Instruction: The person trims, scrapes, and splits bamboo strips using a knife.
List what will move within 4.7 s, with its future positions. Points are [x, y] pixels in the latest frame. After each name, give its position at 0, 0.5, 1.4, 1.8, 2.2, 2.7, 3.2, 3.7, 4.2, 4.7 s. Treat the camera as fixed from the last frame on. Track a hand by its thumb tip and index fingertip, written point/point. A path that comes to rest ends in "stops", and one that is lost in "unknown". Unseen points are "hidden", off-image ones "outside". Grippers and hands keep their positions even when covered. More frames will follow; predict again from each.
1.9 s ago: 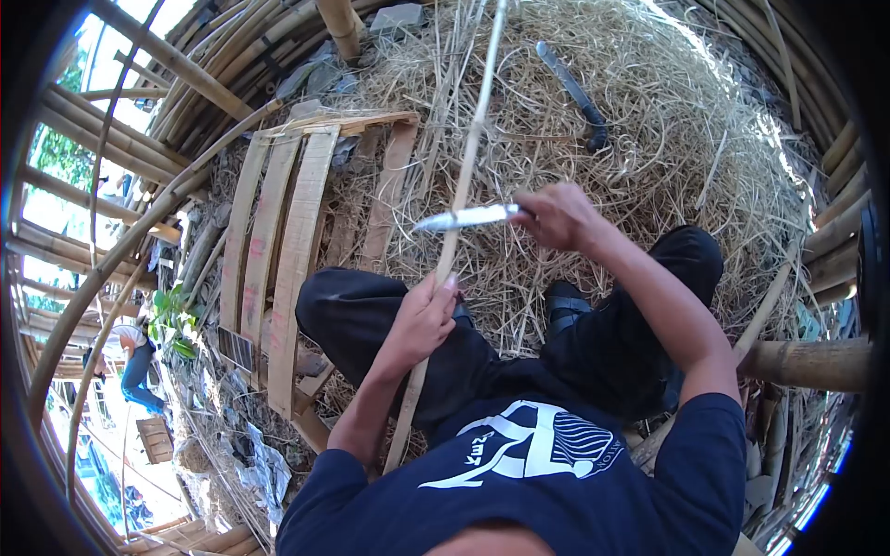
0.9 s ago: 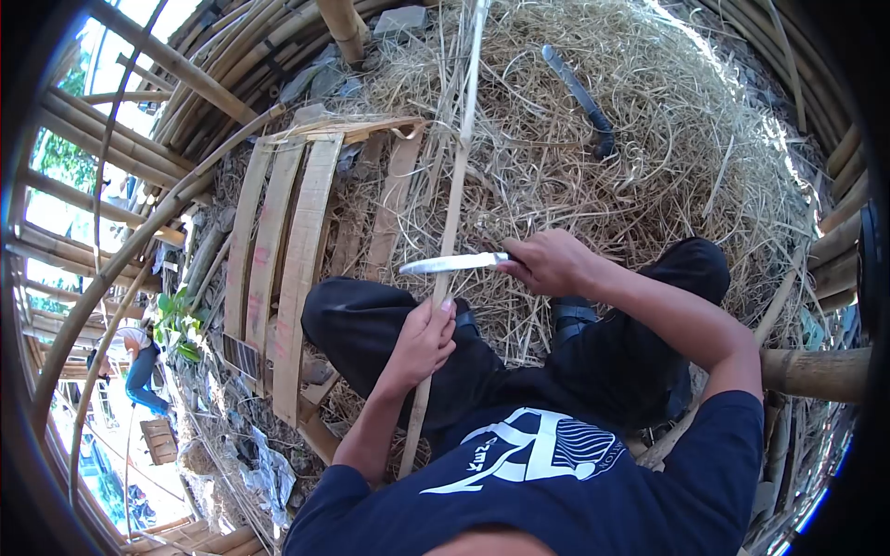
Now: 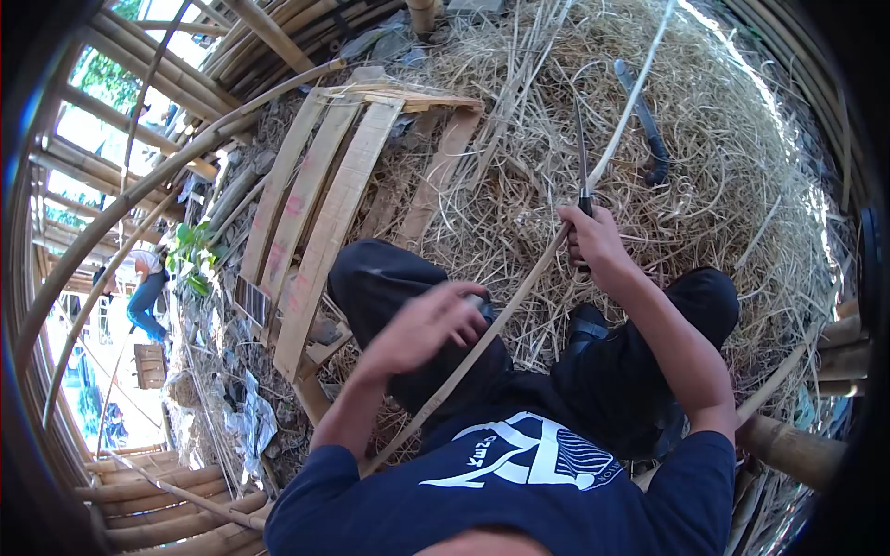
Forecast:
long bamboo strip: [535, 272] [558, 259] [564, 239] [562, 241] [563, 240] [559, 246] [558, 250] [556, 253] [554, 254] [548, 256]
black smartphone: [253, 302] [253, 302] [252, 303] [235, 272] [259, 234] [268, 222] [261, 245] [257, 304] [262, 303] hidden
left hand: [469, 303]/[479, 292] [239, 281]/[223, 306] [243, 278]/[228, 305] [214, 245]/[230, 259] [264, 218]/[252, 224] [280, 215]/[255, 208] [270, 231]/[255, 230] [249, 277]/[245, 288] [254, 272]/[240, 297] [326, 225]/[315, 212]

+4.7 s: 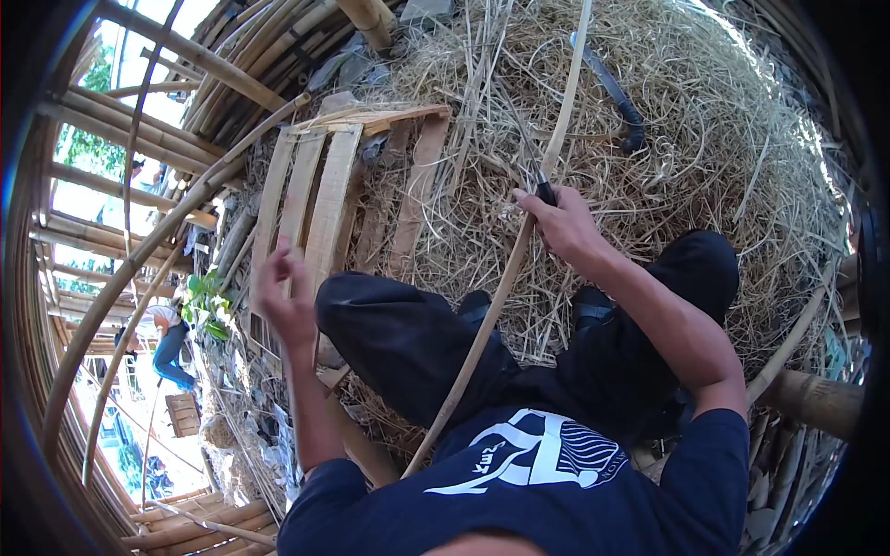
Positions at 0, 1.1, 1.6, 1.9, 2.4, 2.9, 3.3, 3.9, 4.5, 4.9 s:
black-handled knife: [540, 178] [560, 143] [564, 128] [552, 149] [563, 161] [562, 153] [541, 182] [559, 159] [547, 199] [553, 155]
long bamboo strip: [519, 250] [520, 260] [502, 252] [495, 239] [510, 237] [510, 250] [500, 256] [500, 251] [500, 244] [501, 243]
left hand: [300, 261]/[290, 250] [473, 346]/[505, 360] [486, 317]/[484, 340] [488, 281]/[483, 289] [498, 285]/[507, 289] [500, 295]/[501, 288] [494, 292]/[490, 294] [490, 295]/[487, 299] stops
right hand: [518, 195]/[534, 224] [541, 162]/[543, 180] [555, 129]/[564, 153] [554, 166]/[574, 174] [563, 171]/[573, 185] [571, 155]/[598, 181] [550, 182]/[573, 204] [568, 174]/[579, 188] [561, 198]/[571, 214] [558, 170]/[575, 191]

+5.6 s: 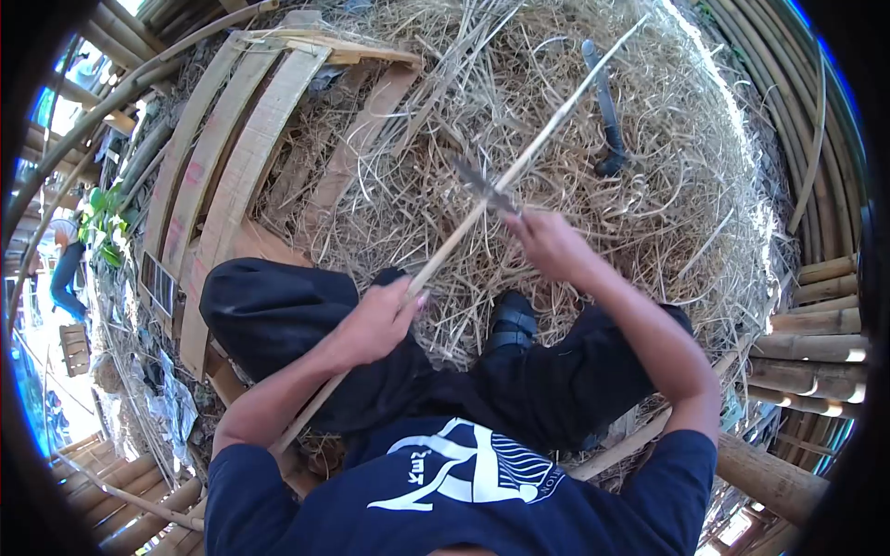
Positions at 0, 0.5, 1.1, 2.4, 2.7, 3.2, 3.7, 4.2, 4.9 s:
black-handled knife: [501, 202] [504, 210] [509, 198] [493, 196] [494, 199] [489, 201] [493, 206] [488, 210] [476, 215]
right hand: [507, 217]/[522, 239] [515, 207]/[531, 247] [512, 209]/[523, 218] [493, 194]/[520, 235] [492, 197]/[512, 240] [491, 204]/[517, 234] [495, 206]/[510, 255] [493, 209]/[502, 263] [481, 222]/[503, 273]

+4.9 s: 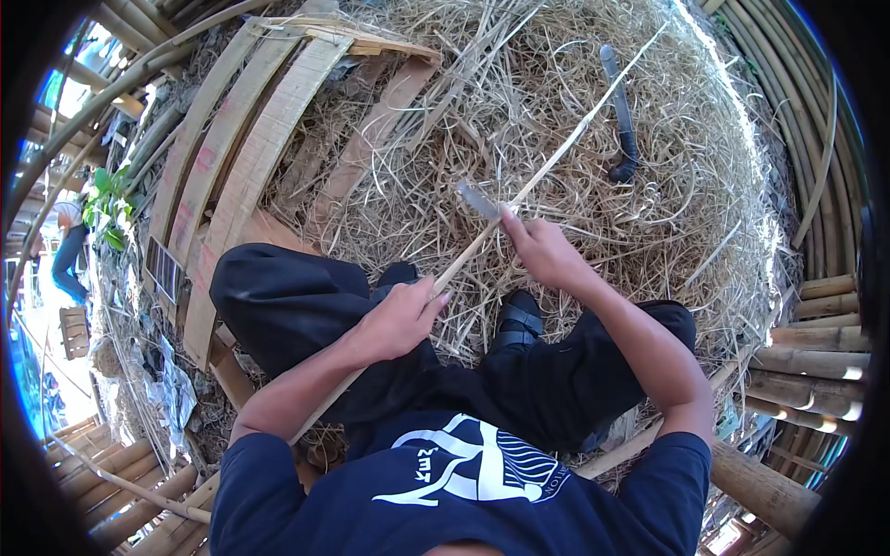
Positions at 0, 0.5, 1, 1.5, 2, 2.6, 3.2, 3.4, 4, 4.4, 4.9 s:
black-handled knife: [494, 214] [496, 225] [492, 239] [472, 228] [493, 223] [485, 231] [504, 237] [507, 241] [510, 247] [514, 244] [502, 236]
long bamboo strip: [476, 243] [472, 249] [464, 262] [464, 256] [473, 254] [468, 258] [474, 251] [472, 256] [467, 262] [465, 263] [478, 256]
left hand: [447, 296]/[429, 303] [448, 295]/[430, 303] [449, 294]/[437, 299] [455, 289]/[442, 288] [456, 297]/[439, 313] [455, 295]/[434, 307] [463, 288]/[447, 312] [465, 286]/[450, 306] [461, 288]/[446, 304] [459, 287]/[442, 300] [466, 283]/[463, 306]
right hand: [499, 222]/[517, 274] [506, 213]/[527, 264] [502, 226]/[530, 277] [477, 228]/[490, 261] [499, 210]/[510, 257] [495, 225]/[507, 273] [501, 267]/[518, 259] [508, 268]/[522, 259] [513, 265]/[538, 278] [510, 260]/[534, 274] [507, 254]/[519, 283]

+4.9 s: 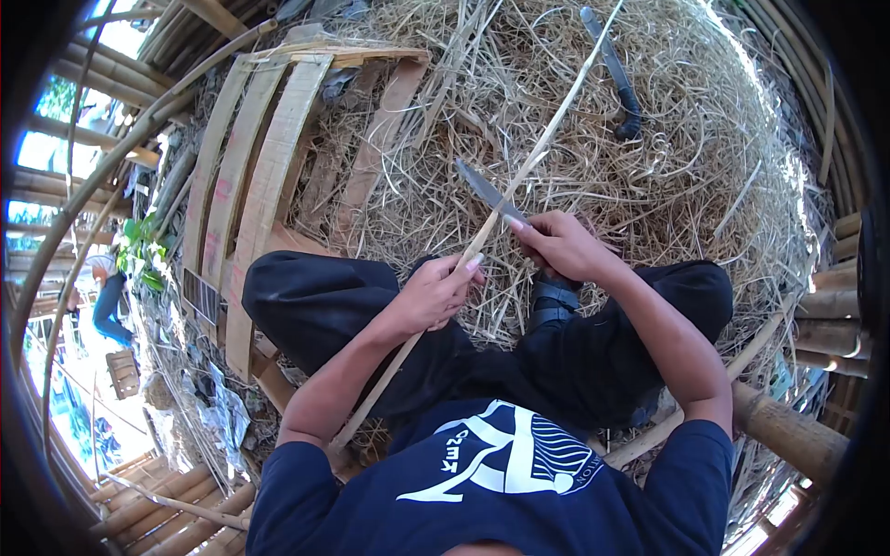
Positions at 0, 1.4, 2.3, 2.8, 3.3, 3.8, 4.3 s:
right hand: [514, 226]/[534, 254] [507, 186]/[523, 232] [500, 204]/[522, 231] [513, 199]/[521, 206] [517, 196]/[523, 203] [506, 212]/[521, 231] [499, 201]/[517, 232]

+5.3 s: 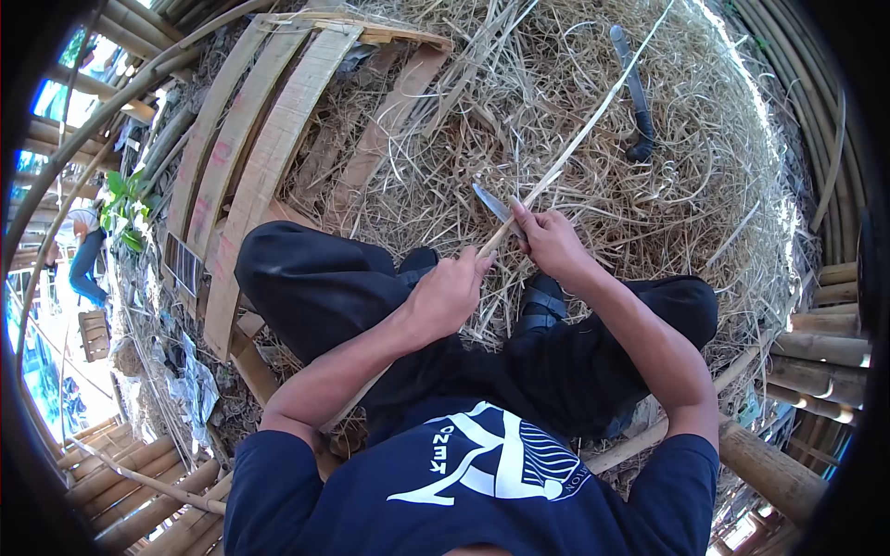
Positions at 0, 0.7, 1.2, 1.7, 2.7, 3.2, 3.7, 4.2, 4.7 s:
black-handled knife: [509, 218] [502, 223] [498, 224] [498, 225] [506, 226] [485, 233] [492, 232] [495, 225] [510, 190]
left hand: [487, 260]/[473, 269] [487, 256]/[472, 267] [486, 258]/[472, 268] [487, 256]/[473, 265] [480, 262]/[465, 259] [484, 261]/[477, 261] [485, 261]/[478, 262] [483, 255]/[472, 255] [497, 280]/[484, 279]
right hand: [512, 204]/[526, 252] [509, 213]/[525, 250] [506, 218]/[518, 251] [505, 218]/[518, 234] [505, 214]/[516, 253] [491, 227]/[504, 252] [494, 220]/[507, 261] [495, 214]/[503, 261] [514, 189]/[516, 229]

